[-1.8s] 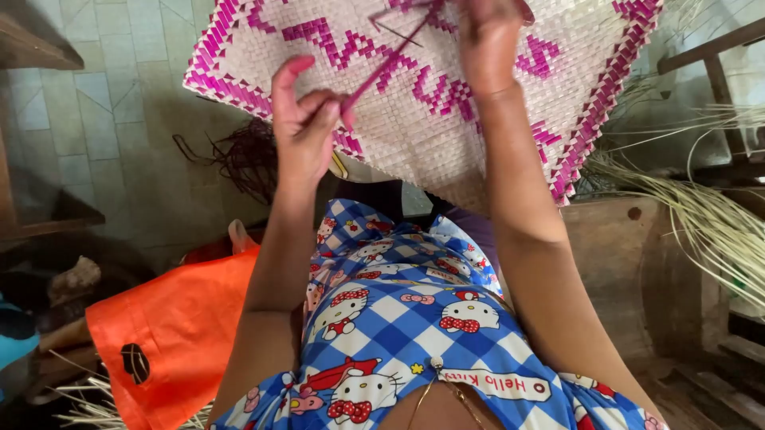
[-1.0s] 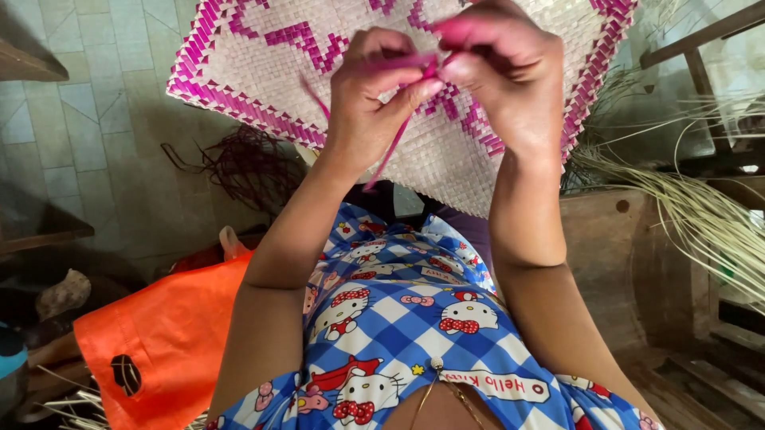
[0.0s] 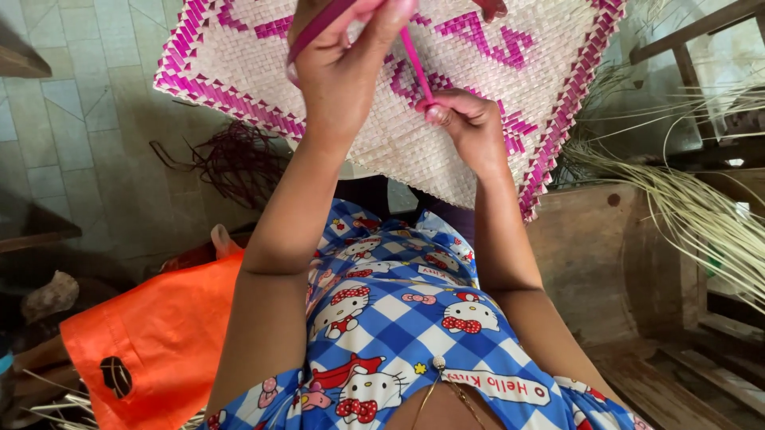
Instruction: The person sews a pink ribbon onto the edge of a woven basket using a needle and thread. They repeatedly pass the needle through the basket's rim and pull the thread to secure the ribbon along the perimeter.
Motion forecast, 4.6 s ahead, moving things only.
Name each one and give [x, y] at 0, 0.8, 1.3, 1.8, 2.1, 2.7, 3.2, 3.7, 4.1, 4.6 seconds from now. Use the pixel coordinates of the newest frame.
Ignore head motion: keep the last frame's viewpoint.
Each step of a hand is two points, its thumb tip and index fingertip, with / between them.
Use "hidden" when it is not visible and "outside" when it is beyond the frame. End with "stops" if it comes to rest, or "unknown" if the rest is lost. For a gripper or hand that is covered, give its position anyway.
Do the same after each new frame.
woven straw mat with pink lettering: [400, 60] [400, 60] [400, 60] [400, 60] [400, 60] [419, 66] [435, 61] [432, 63] [431, 63] [437, 67]
pink ribbon strip: [414, 57] [437, 110] [436, 105] [399, 75] [373, 73] [360, 60] [348, 57] [337, 66] [336, 66] [327, 79]
thin metal needle: hidden hidden hidden hidden [409, 120] [363, 127] [342, 95] [337, 101] [336, 101] [343, 105]
right hand: [426, 112]/[423, 102] [437, 112]/[458, 108] [437, 114]/[450, 108] [425, 105]/[428, 112] [383, 85]/[384, 88] [361, 82]/[359, 81] [348, 49]/[345, 54] [333, 53]/[335, 63] [333, 55]/[334, 62] [331, 72]/[331, 75]

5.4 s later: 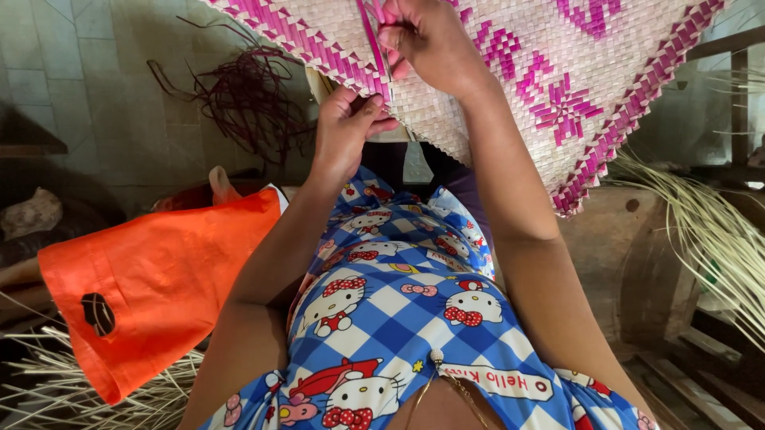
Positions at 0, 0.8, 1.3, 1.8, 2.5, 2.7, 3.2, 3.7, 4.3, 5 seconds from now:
woven straw mat with pink lettering: [502, 38] [499, 36] [493, 32] [482, 25] [476, 26] [470, 33] [457, 33] stops
pink ribbon strip: [375, 36] [377, 30] [376, 32] [381, 54] [377, 58] [378, 72] [364, 71] [369, 68] [375, 74] [368, 65]
thin metal needle: [388, 74] [391, 79] [396, 98] [398, 107] [399, 119] [396, 121] [387, 125] [395, 128] [396, 144] [395, 139]
left hand: [380, 100]/[379, 97] [410, 121]/[372, 108] [409, 122]/[374, 107] [396, 130]/[385, 114] [390, 110]/[384, 109] [384, 108]/[377, 120] [388, 111]/[376, 109] [388, 94]/[387, 102] [402, 99]/[393, 93] [396, 99]/[399, 98]
right hand: [384, 32]/[387, 45] [380, 34]/[382, 27] [385, 61]/[392, 61] [399, 72]/[397, 73] [392, 84]/[402, 94] [409, 141]/[417, 154] [380, 74]/[383, 68] [404, 134]/[417, 143] [403, 164]/[397, 175] [366, 54]/[367, 60]

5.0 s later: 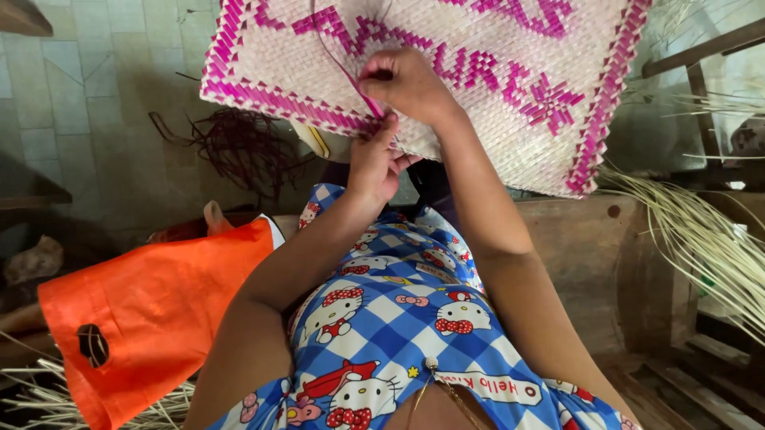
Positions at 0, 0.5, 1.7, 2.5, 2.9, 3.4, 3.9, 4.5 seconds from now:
woven straw mat with pink lettering: [430, 50] [426, 51] [434, 51] [429, 56] [440, 52] [444, 44] [438, 44] [441, 84]
pink ribbon strip: [365, 96] [370, 98] [368, 93] [407, 151] [393, 109] [402, 122] [447, 198] [455, 231]
thin metal needle: [404, 152] [402, 149] [401, 143] [418, 149] [429, 154] [458, 191] hidden hidden
left hand: [396, 119]/[397, 118] [395, 113]/[387, 120] [393, 124]/[391, 112] [398, 118]/[395, 117] [419, 136]/[409, 137] [396, 120]/[390, 136] [389, 108]/[395, 107] [416, 141]/[406, 149]
right hand: [363, 85]/[365, 90] [410, 162]/[412, 169] [422, 106]/[420, 116] [434, 193]/[423, 187] [435, 168]/[435, 158] [435, 177]/[430, 175] [495, 279]/[479, 275] [565, 270]/[554, 284]

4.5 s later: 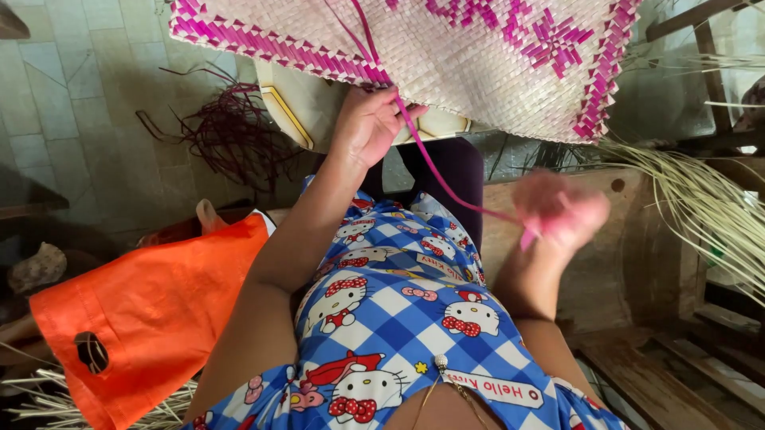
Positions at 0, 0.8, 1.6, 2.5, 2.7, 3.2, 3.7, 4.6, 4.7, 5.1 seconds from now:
pink ribbon strip: [436, 174] [407, 140] [411, 187] [402, 144] [404, 145] [402, 138] [407, 137] stops
left hand: [396, 89]/[385, 97] [406, 96]/[383, 85] [408, 95]/[391, 89] [396, 84]/[396, 87] [397, 86]/[398, 96] [396, 79]/[388, 101] [396, 79]/[388, 97] [398, 81]/[401, 83] stops
right hand: [552, 206]/[541, 223] [413, 137]/[403, 129] [424, 138]/[423, 133] [439, 147]/[434, 139] [440, 147]/[434, 139] [436, 138]/[431, 130] [444, 138]/[439, 129] stops

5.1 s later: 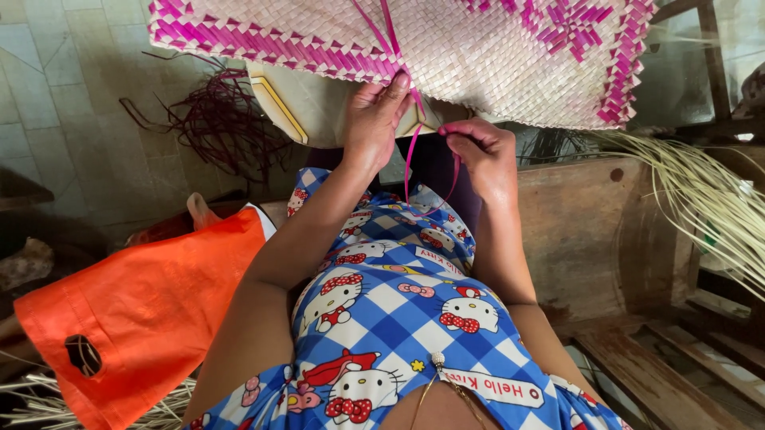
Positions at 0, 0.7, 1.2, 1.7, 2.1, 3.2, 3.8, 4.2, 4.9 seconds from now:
woven straw mat with pink lettering: [418, 18] [425, 15] [424, 21] [428, 18] [429, 12] [431, 17] stops
thin metal needle: [433, 115] [435, 114] [435, 116] [430, 109] [433, 106] [429, 103] [428, 96] [427, 98] [433, 106]
left hand: [404, 82]/[405, 76] [401, 79]/[401, 78] [403, 81]/[403, 83] [402, 82]/[402, 86] [406, 84]/[403, 81] [418, 85]/[414, 71] [415, 92]/[410, 77] [414, 92]/[409, 75] [422, 101]/[416, 81]
right hand: [451, 135]/[442, 130] [447, 135]/[442, 127] [449, 134]/[442, 127] [440, 129]/[439, 124] [443, 122]/[441, 117] [435, 125]/[436, 117] [436, 124]/[437, 116] [434, 124]/[436, 117] [441, 121]/[445, 119]

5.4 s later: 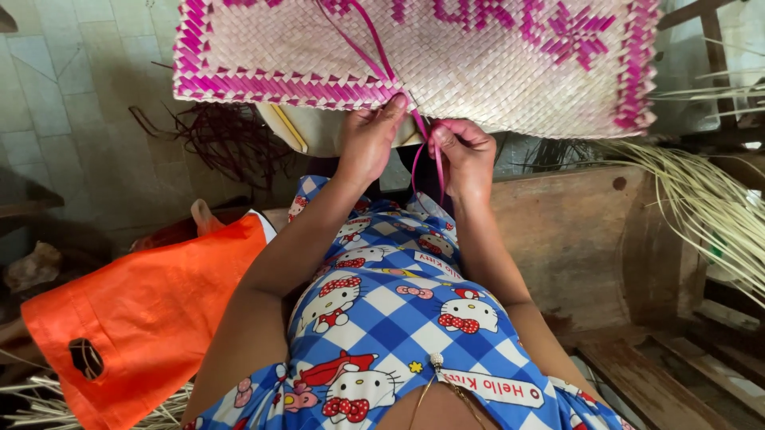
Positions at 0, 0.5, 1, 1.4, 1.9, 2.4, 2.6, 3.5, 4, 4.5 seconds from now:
woven straw mat with pink lettering: [421, 29] [416, 25] [408, 21] [402, 21] [406, 14] [404, 21] [403, 27] [399, 27] [404, 32] [403, 36]
pink ribbon strip: [422, 137] [407, 124] [411, 146] [404, 138] [404, 139] [404, 152] [401, 156] stops
thin metal needle: [415, 103] [401, 100] [386, 94] [380, 93] [378, 89] [372, 96] [369, 98] [369, 102] stops
left hand: [402, 106]/[395, 90] [377, 89]/[376, 94] [364, 84]/[365, 97] [355, 80]/[351, 91] [355, 77]/[353, 86] [349, 83]/[345, 90] [353, 88]/[351, 88] [351, 95]/[344, 96] [356, 100]/[348, 113] [356, 102]/[350, 120]
right hand: [437, 125]/[437, 126] [406, 133]/[409, 139] [428, 194]/[436, 201] [420, 169]/[415, 160] [419, 180]/[423, 188] [436, 213]/[443, 220] [429, 220]/[427, 213] [410, 180]/[413, 185] [406, 170]/[404, 171] [408, 172]/[407, 179]

